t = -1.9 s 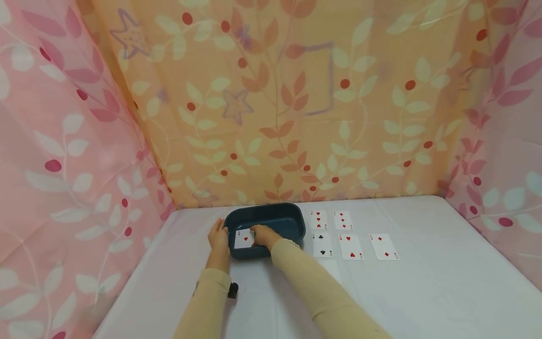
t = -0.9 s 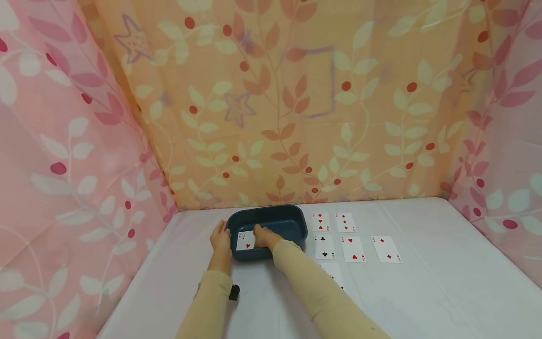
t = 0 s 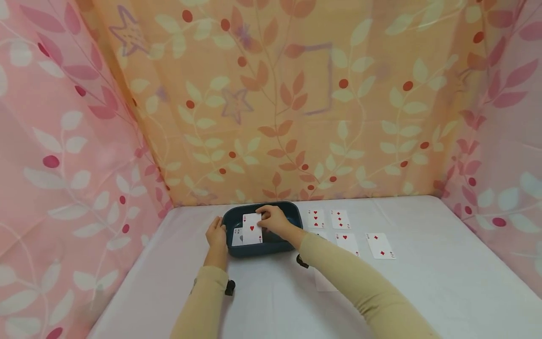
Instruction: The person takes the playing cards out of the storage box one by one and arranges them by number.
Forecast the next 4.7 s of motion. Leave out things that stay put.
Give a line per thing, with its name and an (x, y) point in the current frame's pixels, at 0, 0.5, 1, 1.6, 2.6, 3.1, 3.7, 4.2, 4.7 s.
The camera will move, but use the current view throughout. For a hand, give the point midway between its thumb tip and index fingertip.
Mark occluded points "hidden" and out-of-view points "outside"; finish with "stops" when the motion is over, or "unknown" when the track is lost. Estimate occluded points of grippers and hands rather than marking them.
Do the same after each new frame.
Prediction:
ace of hearts playing card: (252, 228) (278, 227) (295, 230) (314, 238) (344, 260) (353, 269) (355, 275) stops
right hand: (255, 219) (283, 216) (301, 219) (322, 229) (352, 250) (360, 259) (363, 266) stops

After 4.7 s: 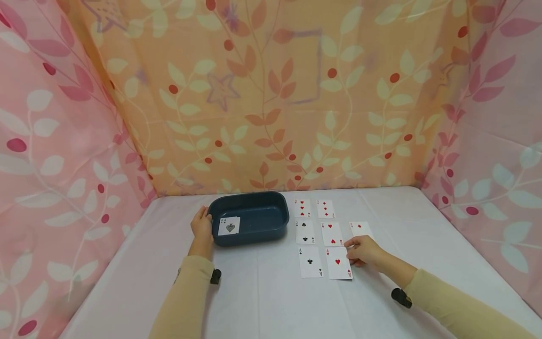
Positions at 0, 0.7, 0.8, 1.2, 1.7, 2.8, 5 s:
right hand: (346, 255) (347, 252) (345, 249) (313, 228) (281, 213) (240, 218) unknown

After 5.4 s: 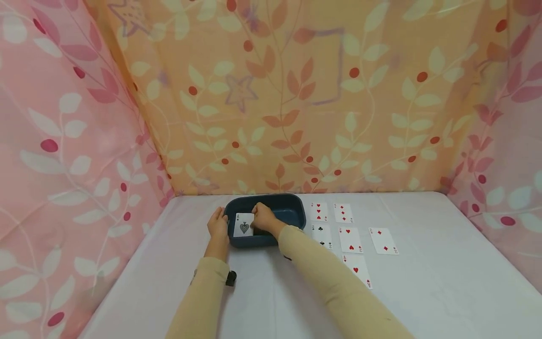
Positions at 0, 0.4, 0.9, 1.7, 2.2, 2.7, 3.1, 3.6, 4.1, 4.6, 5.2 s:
ace of spades playing card: (244, 226) (256, 219) (278, 215) (318, 225) (329, 224) (341, 226) (347, 227) (354, 229) (367, 232) (377, 233) (389, 245)
right hand: (251, 221) (262, 210) (284, 208) (325, 217) (337, 217) (348, 219) (354, 220) (362, 223) (375, 226) (384, 226) (396, 238)

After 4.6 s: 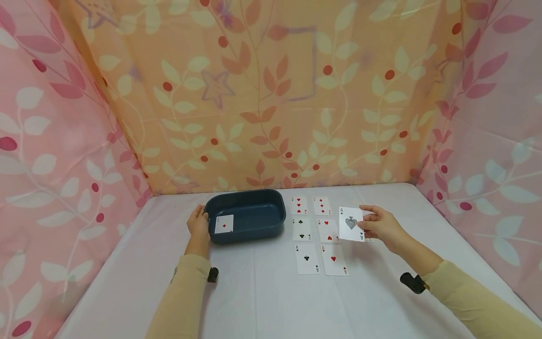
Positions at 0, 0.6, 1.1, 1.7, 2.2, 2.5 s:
ace of spades playing card: (351, 223) (363, 234) (368, 258) stops
right hand: (358, 216) (369, 227) (372, 247) (377, 250) (364, 234) (337, 220)

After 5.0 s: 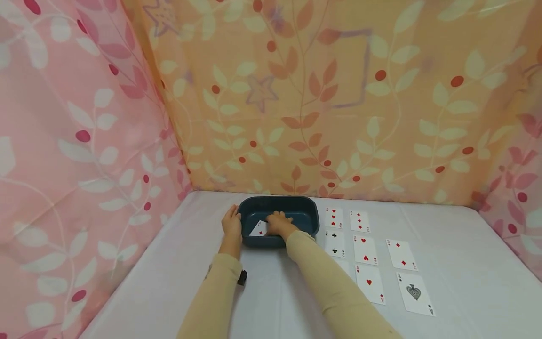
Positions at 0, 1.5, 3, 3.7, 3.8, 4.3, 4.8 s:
ace of diamonds playing card: (260, 230) (254, 227) (259, 230) (261, 228) (262, 228) (267, 219) (280, 213)
right hand: (263, 232) (273, 225) (264, 231) (265, 229) (264, 228) (268, 213) (284, 211)

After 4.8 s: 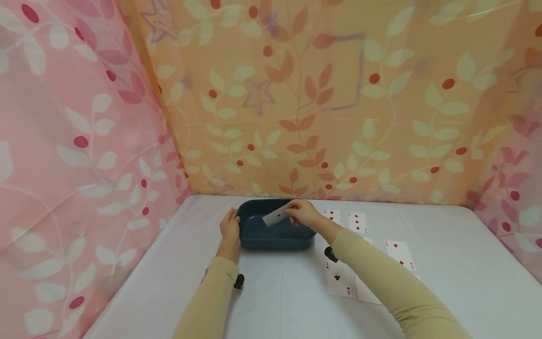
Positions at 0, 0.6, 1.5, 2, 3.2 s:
ace of diamonds playing card: (278, 215) (301, 215) (344, 229) (377, 239) (423, 268)
right hand: (283, 213) (311, 211) (350, 217) (382, 225) (437, 252)

